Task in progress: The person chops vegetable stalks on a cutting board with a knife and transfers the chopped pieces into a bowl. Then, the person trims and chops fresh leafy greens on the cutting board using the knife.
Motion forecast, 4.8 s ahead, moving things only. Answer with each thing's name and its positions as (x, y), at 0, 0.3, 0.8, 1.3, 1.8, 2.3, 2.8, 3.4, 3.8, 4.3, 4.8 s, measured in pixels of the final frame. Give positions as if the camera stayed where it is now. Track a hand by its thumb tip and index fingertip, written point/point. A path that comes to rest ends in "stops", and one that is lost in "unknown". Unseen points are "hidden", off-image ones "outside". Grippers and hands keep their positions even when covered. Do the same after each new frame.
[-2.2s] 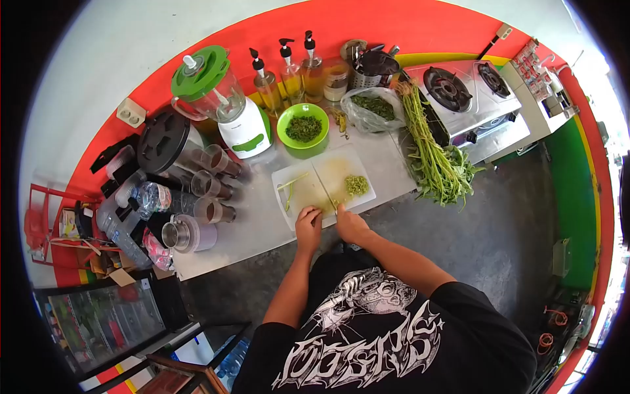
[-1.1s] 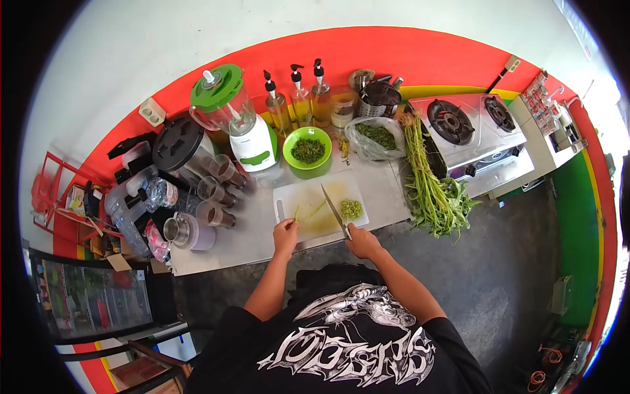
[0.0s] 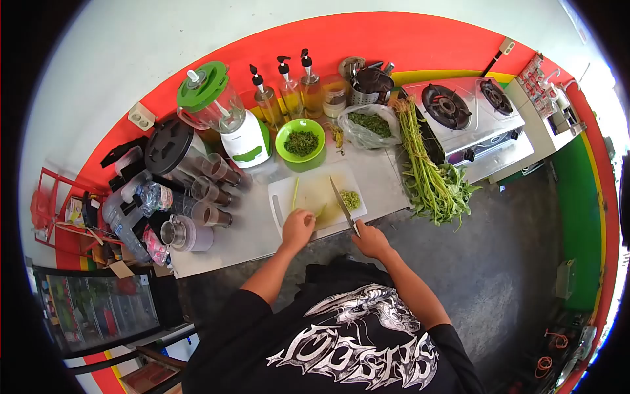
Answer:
kitchen knife: (343, 204) (333, 205) (332, 209) (326, 204) (324, 205) (320, 202) stops
left hand: (312, 219)/(311, 216) (321, 219)/(320, 211) (323, 221)/(326, 216) (322, 218)/(326, 215) (323, 219)/(326, 218) (322, 219)/(324, 218) stops
right hand: (354, 236)/(360, 228) (347, 237)/(352, 229) (348, 239)/(351, 231) (346, 235)/(346, 222) (344, 238)/(345, 224) (347, 237)/(345, 224) (343, 236)/(342, 224) stops

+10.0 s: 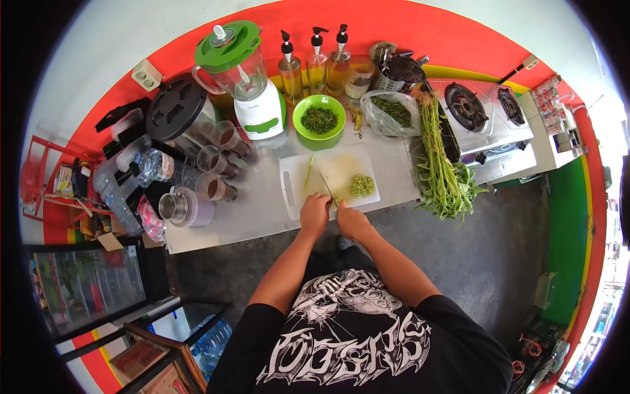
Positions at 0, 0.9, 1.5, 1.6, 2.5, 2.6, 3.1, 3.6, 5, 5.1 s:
kitchen knife: (326, 184) (325, 184) (335, 191) (346, 186) (334, 183) (333, 184) (330, 182) stops
right hand: (344, 222)/(346, 209) (337, 223)/(342, 211) (353, 227)/(357, 216) (362, 222)/(366, 211) (350, 219)/(353, 208) stops

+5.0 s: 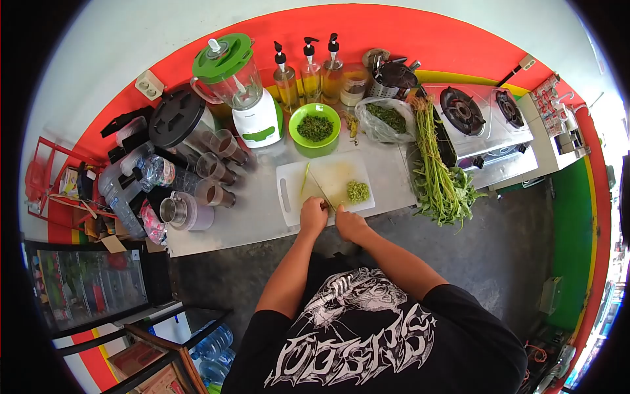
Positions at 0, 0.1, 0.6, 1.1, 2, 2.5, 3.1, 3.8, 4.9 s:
kitchen knife: (323, 192) (322, 192) (323, 195) (322, 194) (320, 197) (346, 187) (343, 193) (335, 191) (330, 190)
thin green vegetable stalk: (304, 178) (304, 178) (304, 178) (304, 178) (304, 178) (305, 178) (321, 209) stops
left hand: (325, 208)/(325, 207) (325, 208)/(325, 207) (325, 208)/(326, 207) (325, 209)/(326, 208) (320, 212)/(321, 211) (304, 192)/(300, 186) (305, 210)/(305, 206) (324, 213)/(328, 207) (319, 213)/(328, 204)
right hand: (343, 228)/(344, 215) (344, 228)/(345, 215) (340, 229)/(341, 214) (341, 230)/(342, 218) (336, 230)/(340, 222) (356, 224)/(361, 214) (352, 226)/(358, 216) (342, 228)/(348, 219) (340, 224)/(344, 215)

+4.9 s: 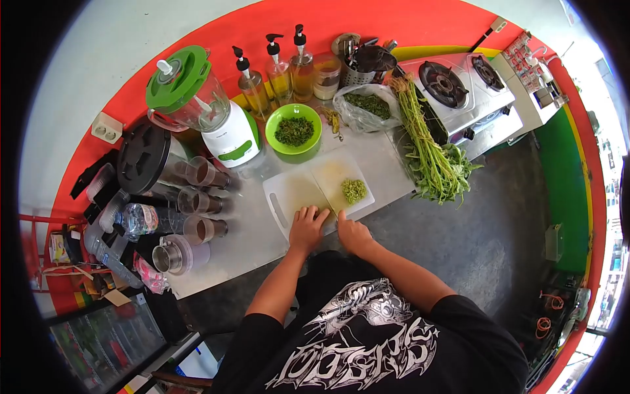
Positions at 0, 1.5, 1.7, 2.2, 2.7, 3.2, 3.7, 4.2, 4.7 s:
kitchen knife: (325, 195) (323, 200) (322, 200) (321, 201) (320, 203) (317, 201) stops

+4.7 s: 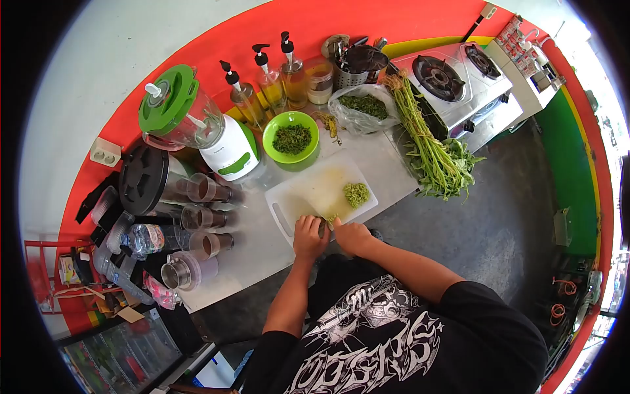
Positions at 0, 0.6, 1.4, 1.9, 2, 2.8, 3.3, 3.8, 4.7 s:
kitchen knife: (318, 210) (336, 200) (322, 207) (320, 205) (319, 206) (318, 208) (318, 208) (336, 193) (321, 199)
right hand: (346, 243)/(343, 227) (356, 232)/(355, 218) (345, 236)/(345, 226) (343, 235)/(343, 224) (343, 235)/(343, 225) (341, 233)/(341, 225) (337, 232)/(337, 222) (355, 221)/(356, 212) (351, 229)/(349, 218)

